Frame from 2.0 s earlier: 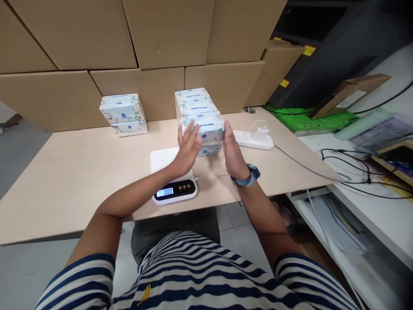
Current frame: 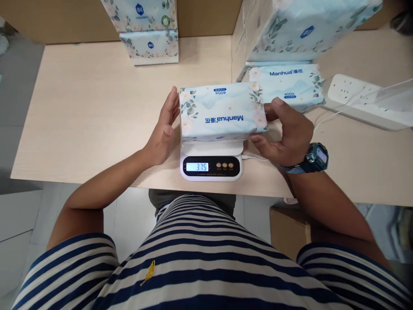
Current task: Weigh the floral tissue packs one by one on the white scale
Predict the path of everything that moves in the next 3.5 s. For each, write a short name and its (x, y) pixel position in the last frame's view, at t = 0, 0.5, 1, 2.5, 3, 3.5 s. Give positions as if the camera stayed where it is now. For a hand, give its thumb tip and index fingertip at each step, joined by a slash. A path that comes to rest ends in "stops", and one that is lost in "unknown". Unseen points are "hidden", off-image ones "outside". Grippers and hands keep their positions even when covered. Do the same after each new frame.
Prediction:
floral tissue pack: (222, 112) (221, 113) (221, 113) (221, 113) outside (146, 65)
left hand: (167, 122)/(177, 90) (166, 112)/(178, 88) (166, 139)/(175, 78) (76, 133)/(104, 105) unknown
right hand: (244, 145)/(262, 98) (245, 152)/(276, 103) (254, 149)/(259, 130) unknown

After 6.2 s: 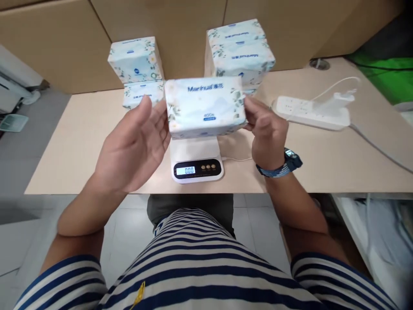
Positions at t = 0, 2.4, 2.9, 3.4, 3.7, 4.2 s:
floral tissue pack: (206, 107) (199, 128) stops
right hand: (259, 120)/(232, 97) (232, 132)/(206, 113) (248, 126)/(226, 110) (246, 117)/(229, 111) (245, 119)/(229, 110) (246, 120)/(230, 108)

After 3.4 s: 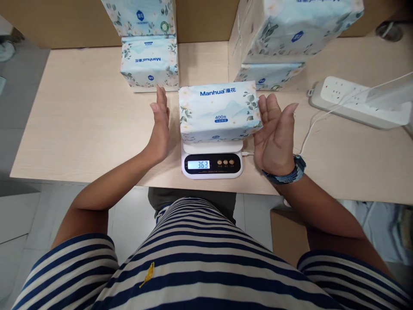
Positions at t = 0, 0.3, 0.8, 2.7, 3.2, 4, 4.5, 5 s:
floral tissue pack: (219, 112) (219, 112) (219, 112) hidden (115, 29) (127, 37) (130, 28) (130, 28)
floral tissue pack: (303, 29) (303, 29) (303, 29) (303, 29) (303, 29) (303, 29) (303, 29) outside

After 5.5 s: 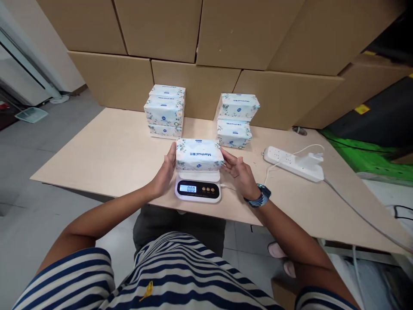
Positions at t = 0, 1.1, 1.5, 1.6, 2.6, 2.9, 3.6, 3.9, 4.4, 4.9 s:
floral tissue pack: (199, 155) (205, 152) (205, 152) (205, 152) (205, 152) (205, 152) (205, 152) (205, 152) (205, 152) (195, 144)
left hand: (165, 151)/(178, 139) (176, 144)/(189, 139) (174, 143)/(183, 137) (171, 143)/(182, 136) (170, 152)/(178, 136) (172, 154)/(181, 138) (171, 153)/(180, 137) (170, 153)/(179, 137) (60, 136)/(73, 110) (150, 151)/(176, 130)
right hand: (239, 154)/(217, 146) (227, 166)/(229, 141) (238, 165)/(236, 138) (236, 163)/(239, 138) (245, 160)/(240, 141) (244, 156)/(240, 142) (245, 158)/(239, 142) (244, 157)/(240, 145) (304, 160)/(314, 143) (228, 153)/(222, 133)

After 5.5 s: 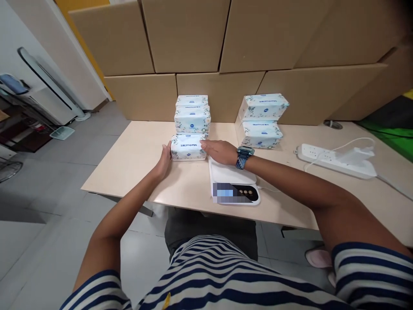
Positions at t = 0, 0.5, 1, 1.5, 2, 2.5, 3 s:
floral tissue pack: (189, 147) (195, 141) stops
floral tissue pack: (261, 134) (261, 134) (261, 134) (249, 144) (234, 157) (237, 155) (242, 152)
left hand: (161, 145)/(176, 138) (167, 138)/(166, 122) (250, 115)/(238, 114) unknown
right hand: (199, 145)/(197, 144) (218, 141)/(214, 134) (309, 121)/(313, 117) unknown

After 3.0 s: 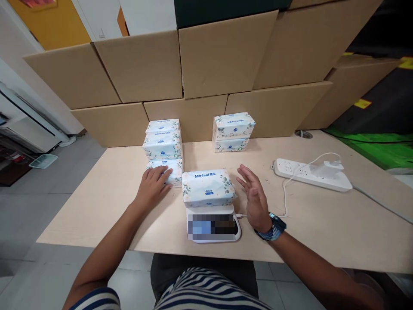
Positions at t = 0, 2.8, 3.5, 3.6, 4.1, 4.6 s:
left hand: (169, 182)/(171, 171) (177, 203)/(186, 179) (174, 207)/(181, 177) (174, 207)/(182, 178) stops
right hand: (250, 189)/(240, 170) (264, 180)/(254, 162) (269, 179)/(262, 165) (270, 180)/(261, 164) (278, 181)/(266, 166) (276, 184)/(266, 165)

